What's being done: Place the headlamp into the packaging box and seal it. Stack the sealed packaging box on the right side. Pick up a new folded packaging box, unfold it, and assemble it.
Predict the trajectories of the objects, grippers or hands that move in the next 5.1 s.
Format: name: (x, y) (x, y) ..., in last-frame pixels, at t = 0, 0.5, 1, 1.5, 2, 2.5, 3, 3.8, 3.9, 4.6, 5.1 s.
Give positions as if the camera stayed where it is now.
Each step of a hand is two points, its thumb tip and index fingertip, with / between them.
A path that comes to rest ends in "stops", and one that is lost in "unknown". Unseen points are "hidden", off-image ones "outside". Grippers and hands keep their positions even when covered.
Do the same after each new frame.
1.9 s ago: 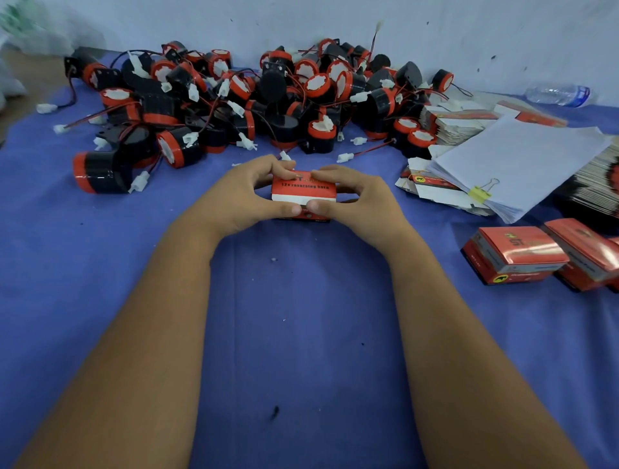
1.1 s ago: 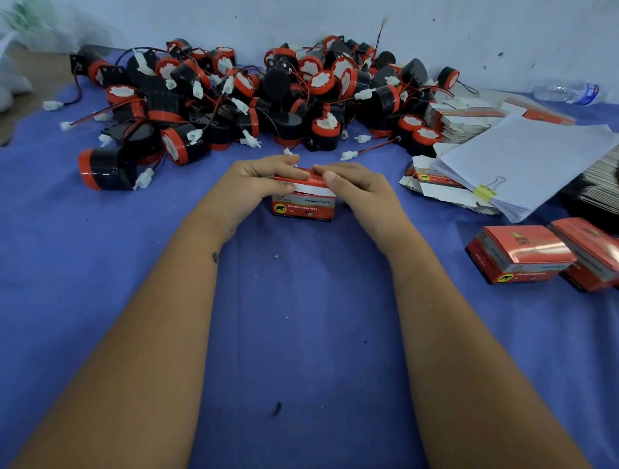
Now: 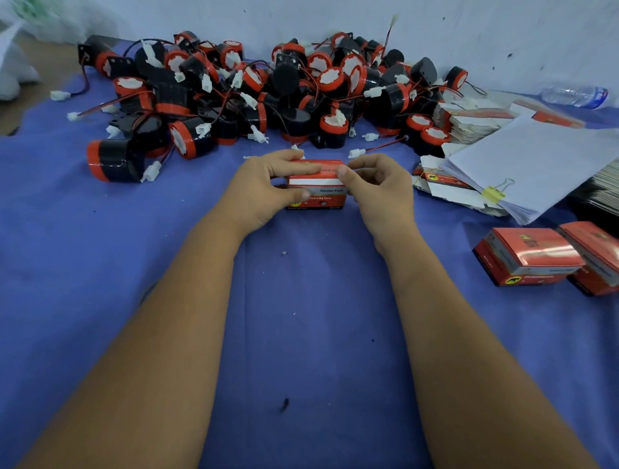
red packaging box: (316, 185) (315, 181) (315, 180) (315, 177) (390, 199) (429, 232) (493, 257) (496, 261) (496, 261) (496, 261) (526, 281)
red packaging box: (448, 180) (448, 180) (448, 180) (448, 180) (448, 180) (448, 180) (448, 180) (439, 172) (438, 173) (425, 169) (413, 160)
red packaging box: (528, 256) (528, 256) (528, 256) (528, 256) (528, 256) (528, 256) (574, 271) (572, 270) (572, 270) (572, 270) (591, 269)
red packaging box: (592, 255) (592, 255) (592, 255) (592, 255) (592, 255) (592, 255) (618, 251) (607, 241) stops
left hand: (307, 194)/(317, 154) (302, 189)/(311, 156) (301, 183)/(311, 157) (298, 172)/(308, 151) (304, 180)/(333, 176) (328, 186)/(346, 201) (329, 188)/(356, 186) (336, 193)/(360, 187) stops
right hand: (341, 165)/(348, 164) (346, 187)/(344, 172) (337, 188)/(343, 184) (336, 193)/(328, 179) (317, 173)/(311, 142) (329, 159)/(323, 141) (433, 184)/(445, 176) (401, 198)/(423, 191) (397, 201)/(425, 193) (425, 205)/(443, 176) (423, 166)/(417, 173)

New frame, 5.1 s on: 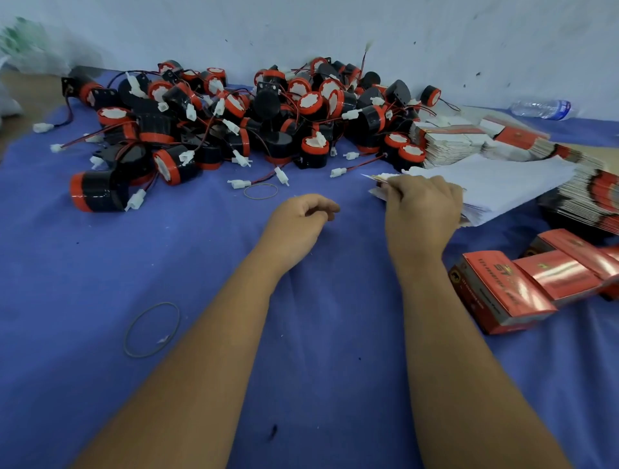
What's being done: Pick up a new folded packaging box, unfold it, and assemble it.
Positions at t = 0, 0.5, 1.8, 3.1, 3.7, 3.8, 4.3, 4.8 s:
red packaging box: (389, 180) (315, 176) (291, 173) (340, 186) (313, 188) (313, 188) (310, 188) (311, 196)
white papers with yellow binder clip: (495, 186) (484, 204) stops
left hand: (321, 210)/(343, 204) (290, 187)/(306, 174) (257, 162)/(271, 139) (333, 198)/(327, 143) (311, 176)/(292, 147) (308, 169)/(305, 140) (285, 171)/(295, 132) (288, 173)/(308, 171)
right hand: (399, 184)/(394, 190) (310, 206)/(299, 190) (295, 199)/(293, 187) (373, 178)/(364, 184) (336, 185)/(322, 174) (335, 186)/(323, 156) (323, 161)/(313, 146) (322, 186)/(310, 172)

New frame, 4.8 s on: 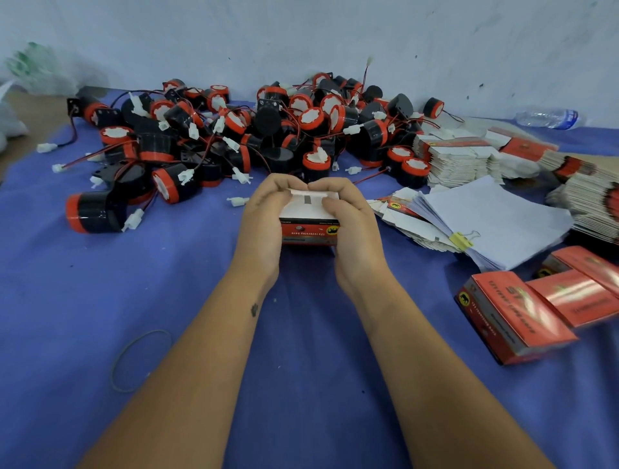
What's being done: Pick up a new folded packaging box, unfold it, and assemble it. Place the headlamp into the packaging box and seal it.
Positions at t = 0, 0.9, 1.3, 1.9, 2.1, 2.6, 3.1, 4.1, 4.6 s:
red packaging box: (309, 218) (311, 215) (312, 210) (314, 212) (311, 215) (296, 208) (272, 211) (272, 208) (277, 208)
black and red headlamp: (316, 164) (316, 164) (316, 164) (316, 164) (316, 164) (315, 163) (314, 161) (383, 168) (423, 173)
left hand: (287, 191)/(307, 190) (296, 202)/(297, 183) (299, 201)/(304, 192) (323, 220)/(295, 169) (324, 220)/(292, 163) (295, 213)/(270, 160) (239, 196)/(236, 170) (236, 194)/(224, 181) (248, 214)/(241, 187)
right hand: (322, 205)/(309, 190) (321, 213)/(318, 188) (325, 198)/(324, 189) (319, 196)/(322, 193) (336, 181)/(320, 190) (310, 223)/(321, 175) (325, 175)/(319, 148) (373, 178)/(399, 140) (405, 164)/(423, 156)

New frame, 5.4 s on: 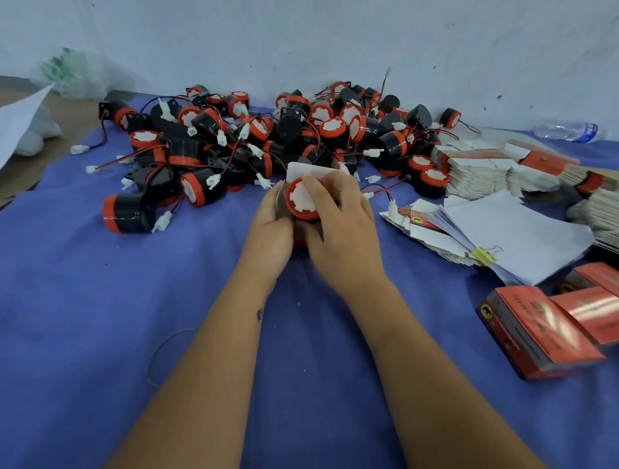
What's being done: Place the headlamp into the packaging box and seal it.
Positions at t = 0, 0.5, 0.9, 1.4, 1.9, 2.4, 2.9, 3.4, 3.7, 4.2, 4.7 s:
red packaging box: (302, 224) (308, 204) (309, 205) (316, 217) (317, 218) (319, 218) (316, 215) (318, 215) (314, 210) (317, 217) (317, 217)
black and red headlamp: (306, 197) (303, 210) (301, 212) (306, 214) (307, 213) (309, 213) (310, 216) (310, 217) (301, 216) stops
left hand: (292, 213)/(302, 183) (296, 210)/(295, 189) (304, 206)/(294, 191) (308, 204)/(295, 187) (306, 203)/(294, 186) (308, 203)/(296, 190) (300, 209)/(298, 188) (308, 212)/(306, 194) stops
right hand: (308, 215)/(307, 179) (317, 213)/(314, 225) (318, 220)/(317, 225) (347, 178)/(363, 174) (346, 174)/(382, 157) (355, 184)/(366, 185) (335, 199)/(337, 210) (335, 210)/(334, 213) (312, 209)/(306, 203) (363, 166)/(359, 201) (333, 198)/(342, 182)

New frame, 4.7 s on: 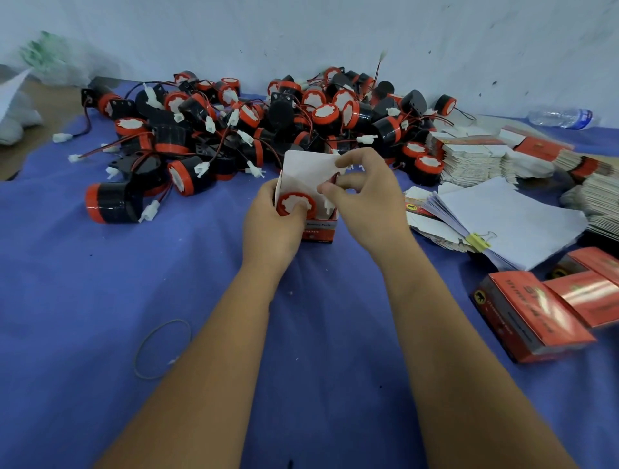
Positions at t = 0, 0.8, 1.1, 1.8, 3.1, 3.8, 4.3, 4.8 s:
red packaging box: (309, 205) (309, 206) (309, 206) (311, 202) (313, 213) (313, 220) (307, 215) (306, 217)
black and red headlamp: (296, 204) (296, 205) (297, 206) (297, 205) (309, 207) hidden hidden hidden
left hand: (298, 197)/(290, 177) (298, 197)/(290, 180) (300, 198)/(290, 179) (305, 199)/(307, 177) (295, 198)/(293, 178) (300, 210)/(295, 206) (298, 219)/(299, 199) (296, 209)/(298, 194)
right hand: (325, 185)/(334, 168) (325, 198)/(321, 197) (326, 199)/(316, 188) (326, 193)/(320, 180) (330, 204)/(328, 180) (347, 212)/(326, 201) (317, 222)/(317, 194) (320, 206)/(319, 191)

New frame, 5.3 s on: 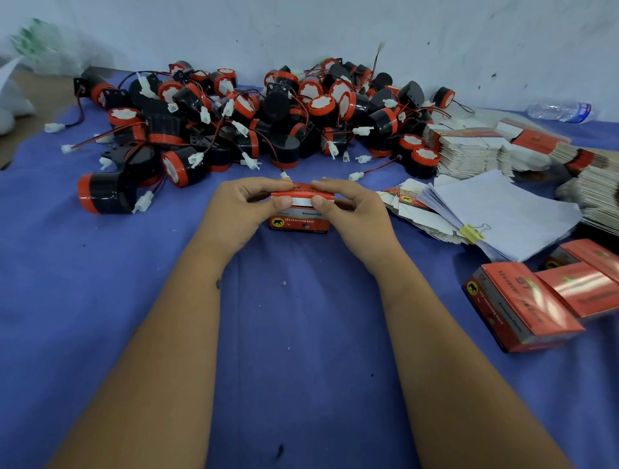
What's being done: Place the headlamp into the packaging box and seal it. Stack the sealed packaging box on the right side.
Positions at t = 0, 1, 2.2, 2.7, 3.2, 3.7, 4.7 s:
red packaging box: (522, 307) (522, 307) (522, 307) (522, 307) (542, 308) outside outside
red packaging box: (301, 208) (305, 205) (305, 200) (337, 222) (468, 283) (559, 304) (559, 304)
red packaging box: (578, 289) (578, 289) (578, 289) (578, 289) outside outside hidden
red packaging box: (587, 256) (587, 256) (587, 256) (587, 256) outside outside outside
white papers with yellow binder clip: (501, 215) (501, 215) (501, 215) (501, 215) (501, 215) (524, 203) (528, 213)
left hand: (286, 198)/(289, 180) (297, 210)/(292, 201) (288, 219)/(313, 189) (318, 225)/(338, 219) (367, 198)/(399, 198) (397, 205)/(438, 227) (308, 201)/(325, 200)
right hand: (315, 198)/(314, 183) (321, 207)/(323, 203) (331, 212)/(328, 212) (338, 199)/(326, 184) (366, 204)/(361, 202) (449, 217)/(448, 224) (431, 194)/(444, 194)

